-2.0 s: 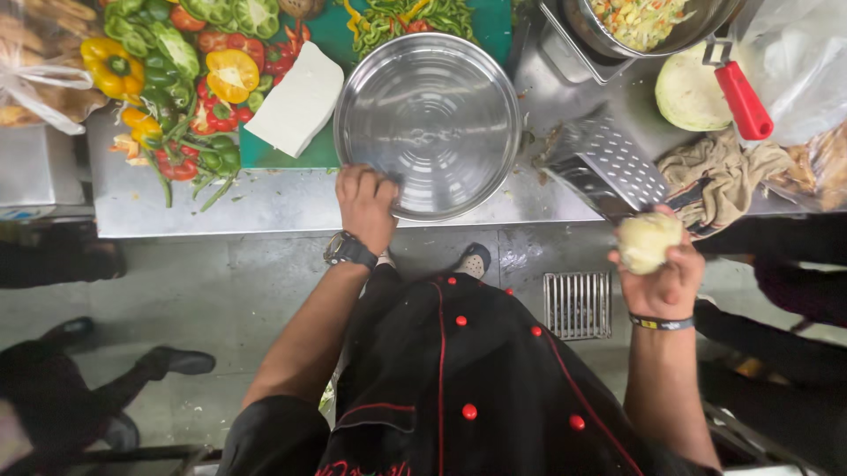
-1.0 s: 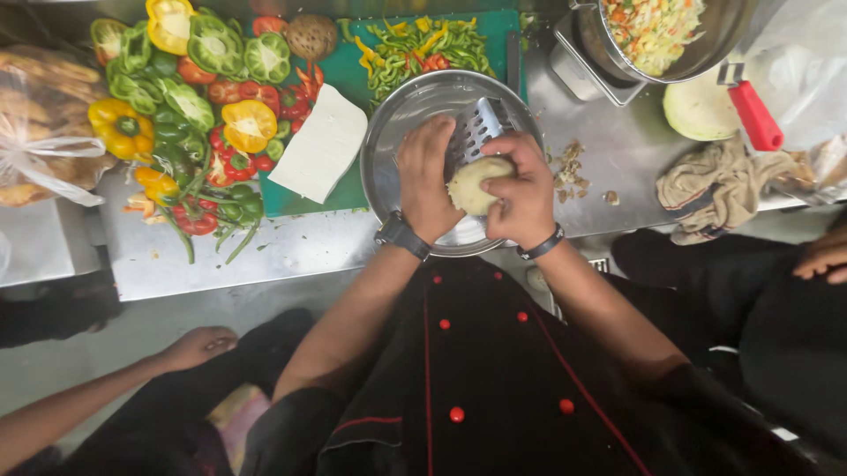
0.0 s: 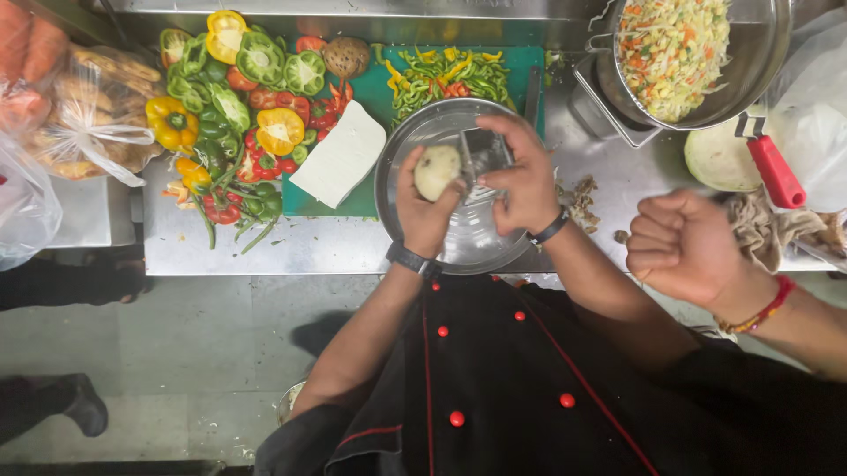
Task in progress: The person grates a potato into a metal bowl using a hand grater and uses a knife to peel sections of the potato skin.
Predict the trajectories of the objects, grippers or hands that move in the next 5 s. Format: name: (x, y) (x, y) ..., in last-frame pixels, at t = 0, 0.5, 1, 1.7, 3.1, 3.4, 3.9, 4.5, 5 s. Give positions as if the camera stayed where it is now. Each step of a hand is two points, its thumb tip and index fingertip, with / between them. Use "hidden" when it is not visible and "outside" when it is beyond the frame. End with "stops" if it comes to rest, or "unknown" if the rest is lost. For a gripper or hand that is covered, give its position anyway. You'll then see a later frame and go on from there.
steel box grater: (479, 161) (502, 159) (473, 171) (457, 190) (405, 180) stops
peeled potato: (438, 172) (449, 166) (413, 161) (419, 183) (362, 268) (369, 267) (372, 273) (496, 228) (440, 221)
long black-handled knife: (532, 98) (532, 98) (532, 98) (532, 98) hidden (510, 144) (553, 155) (571, 210) (467, 235)
left hand: (459, 186)/(424, 147) (437, 149)/(448, 141) (411, 151)/(407, 136) (436, 188)/(409, 153) (364, 255)/(381, 252) (371, 245)/(384, 254) (366, 253)/(382, 250) (519, 246)/(486, 209) (434, 231)/(419, 192)
right hand: (492, 196)/(485, 180) (533, 185)/(549, 176) (514, 214)/(508, 204) (450, 214)/(463, 152) (496, 214)/(514, 198) (538, 210)/(544, 195) (578, 225)/(574, 227) (579, 293)/(569, 279) (502, 270)/(489, 265)

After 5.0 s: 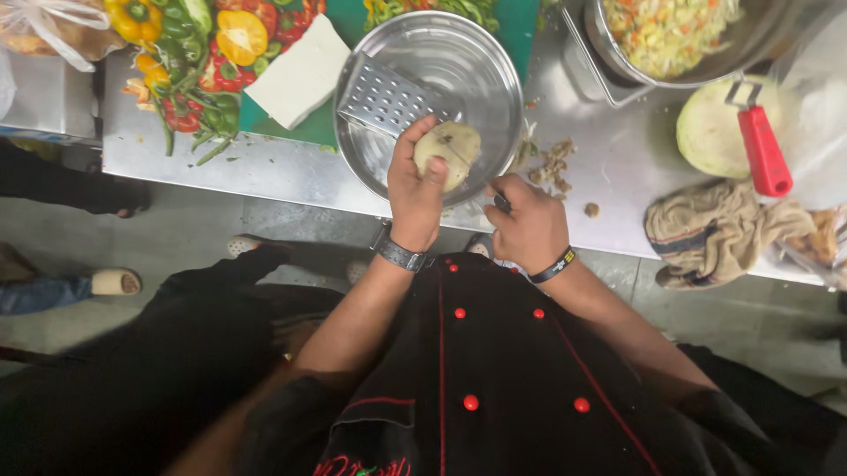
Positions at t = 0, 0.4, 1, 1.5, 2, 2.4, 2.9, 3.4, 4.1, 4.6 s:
steel box grater: (390, 102) (390, 102) (390, 102) (390, 102) (390, 102) (421, 105) (414, 87) (439, 111) (444, 95) (447, 99)
peeled potato: (447, 153) (438, 121) (454, 111) (426, 103) (397, 143) (372, 133) (355, 117) (395, 101) (401, 108) (403, 103)
long black-handled knife: (474, 175) (419, 119) (457, 120) (500, 52) (581, 118) (590, 124) stops
left hand: (439, 161)/(430, 119) (407, 100)/(427, 93) (416, 49)/(453, 90) (414, 65)/(439, 71) (384, 118)/(396, 107) (397, 138)/(372, 106) (375, 116)/(358, 93) (421, 104)/(402, 69) (408, 89)/(408, 84) (411, 80)/(417, 76)
right hand: (504, 223)/(492, 215) (465, 182)/(469, 166) (484, 159)/(490, 143) (526, 171)/(515, 155) (582, 197)/(611, 146) (465, 182)/(464, 170) (463, 169)/(448, 110) (502, 142)/(498, 115) (459, 157)/(470, 153) (441, 144)/(468, 147)

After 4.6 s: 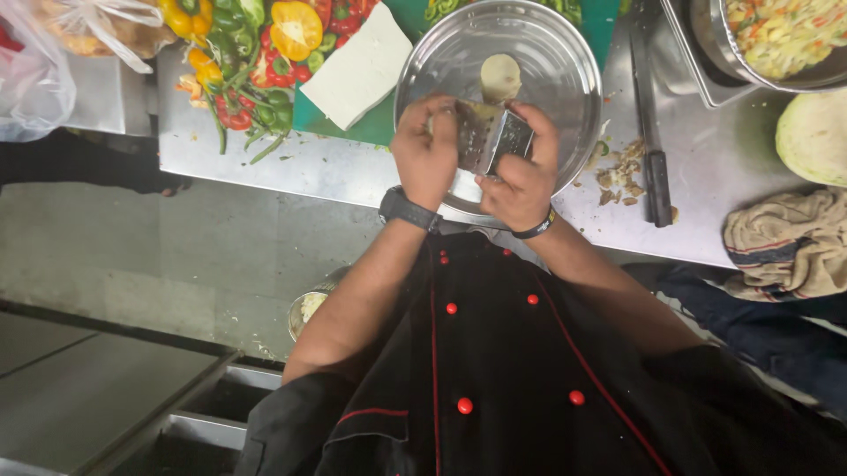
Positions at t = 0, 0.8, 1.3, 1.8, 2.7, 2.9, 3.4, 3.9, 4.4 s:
steel box grater: (487, 138) (477, 137) (476, 133) (480, 182) (470, 191) (464, 205) (469, 198) (462, 191) (487, 164)
left hand: (444, 103)/(451, 97) (480, 132)/(489, 113) (486, 142)/(497, 121) (487, 127)/(499, 98) (517, 101)/(529, 84) (513, 110)/(523, 82) (514, 109)/(526, 85) (497, 89)/(510, 66) (499, 109)/(511, 85)
right hand: (477, 170)/(507, 173) (479, 171)/(503, 168) (470, 176)/(491, 156) (485, 186)/(487, 169) (496, 164)/(505, 151) (493, 178)/(499, 181) (481, 177)/(486, 181) (482, 183)/(488, 181) (485, 166)/(502, 163)

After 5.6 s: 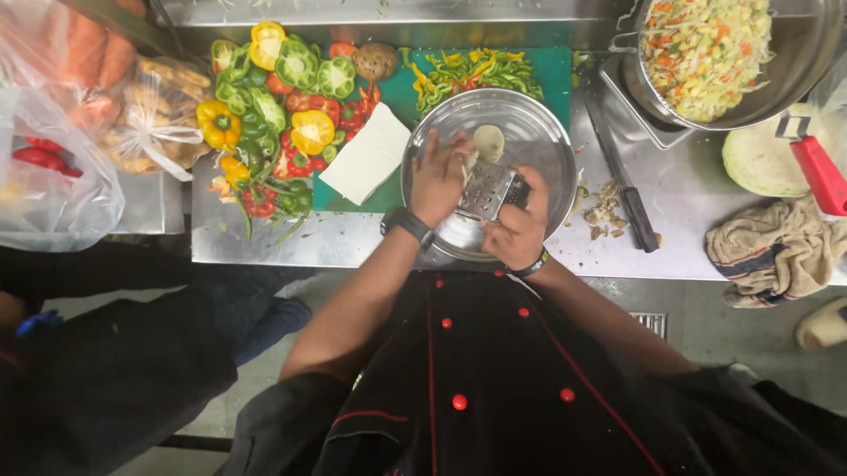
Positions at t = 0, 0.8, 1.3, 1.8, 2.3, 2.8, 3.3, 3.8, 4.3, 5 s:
steel box grater: (488, 190) (494, 193) (491, 190) (497, 196) (514, 193) (508, 195) (513, 200) (507, 198) (513, 194) (500, 191)
left hand: (460, 156)/(472, 145) (462, 153)/(461, 165) (484, 153)/(492, 118) (490, 140)/(493, 109) (521, 145)/(530, 118) (512, 153)/(519, 122) (523, 139)/(530, 114) (502, 132)/(500, 104) (509, 176)/(514, 147) (499, 163)/(508, 145)
right hand: (483, 223)/(496, 216) (477, 224)/(481, 221) (480, 225)/(481, 216) (481, 220)/(481, 218) (496, 211)/(491, 213) (501, 219)/(488, 221) (503, 225)/(489, 229) (508, 223)/(487, 226) (505, 219)/(498, 226) (492, 227)/(493, 226)

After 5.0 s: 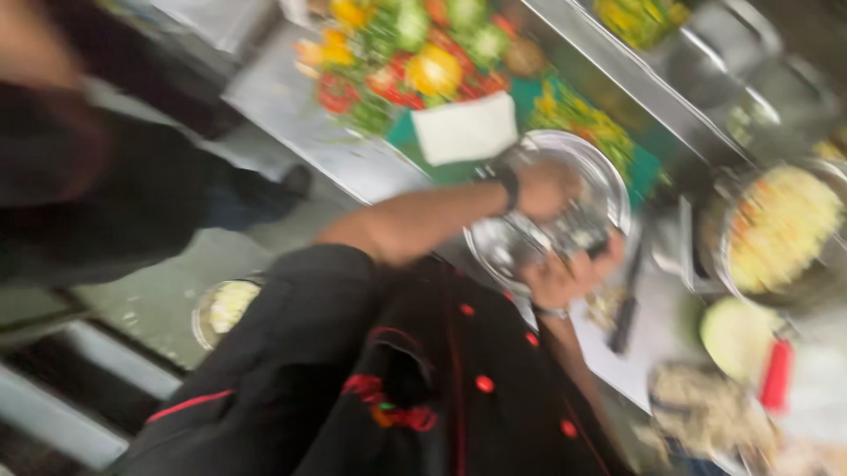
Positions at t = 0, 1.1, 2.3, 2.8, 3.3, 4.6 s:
steel box grater: (574, 230) (585, 247) (581, 271) (584, 272) (578, 271) (603, 270)
left hand: (557, 208)/(573, 200) (587, 201)/(591, 196) (578, 232)/(595, 205) (593, 242)/(584, 201) (584, 227)/(583, 203) (586, 176)/(607, 181)
right hand: (540, 254)/(552, 254) (542, 264)/(561, 266) (549, 286)/(557, 279) (547, 276)/(563, 278) (540, 277)/(546, 271) (573, 302)/(581, 305)

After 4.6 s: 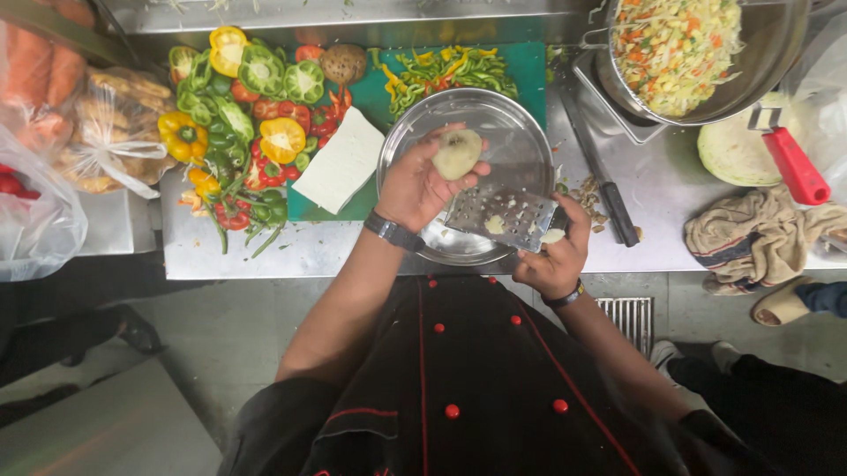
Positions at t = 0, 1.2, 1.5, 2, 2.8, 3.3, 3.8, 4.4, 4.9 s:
steel box grater: (503, 214) (534, 213) (534, 213) (534, 213) (534, 213) (534, 213) (534, 213) (498, 234) (452, 225)
peeled potato half with dark spot: (457, 153) (509, 153) (564, 165) (579, 172) (558, 194) (522, 185) (442, 195) (464, 182) hidden
long black-handled knife: (597, 167) (608, 178) (578, 263) (579, 201) (589, 213) (594, 189) (589, 173) stops
left hand: (435, 141)/(462, 126) (481, 116)/(509, 130) (560, 140)/(571, 120) (564, 128)/(584, 138) (567, 136)/(577, 177) (527, 150)/(538, 161) (412, 162)/(449, 162) (478, 191)/(467, 165) (454, 183)/(455, 174)
right hand: (523, 244)/(525, 247) (609, 243)/(616, 216) (604, 299)/(599, 285) (592, 308)/(598, 280) (610, 312)/(602, 296) (601, 279)/(591, 273) (590, 243)/(598, 212) (514, 259)/(518, 237) (464, 234)/(475, 189)

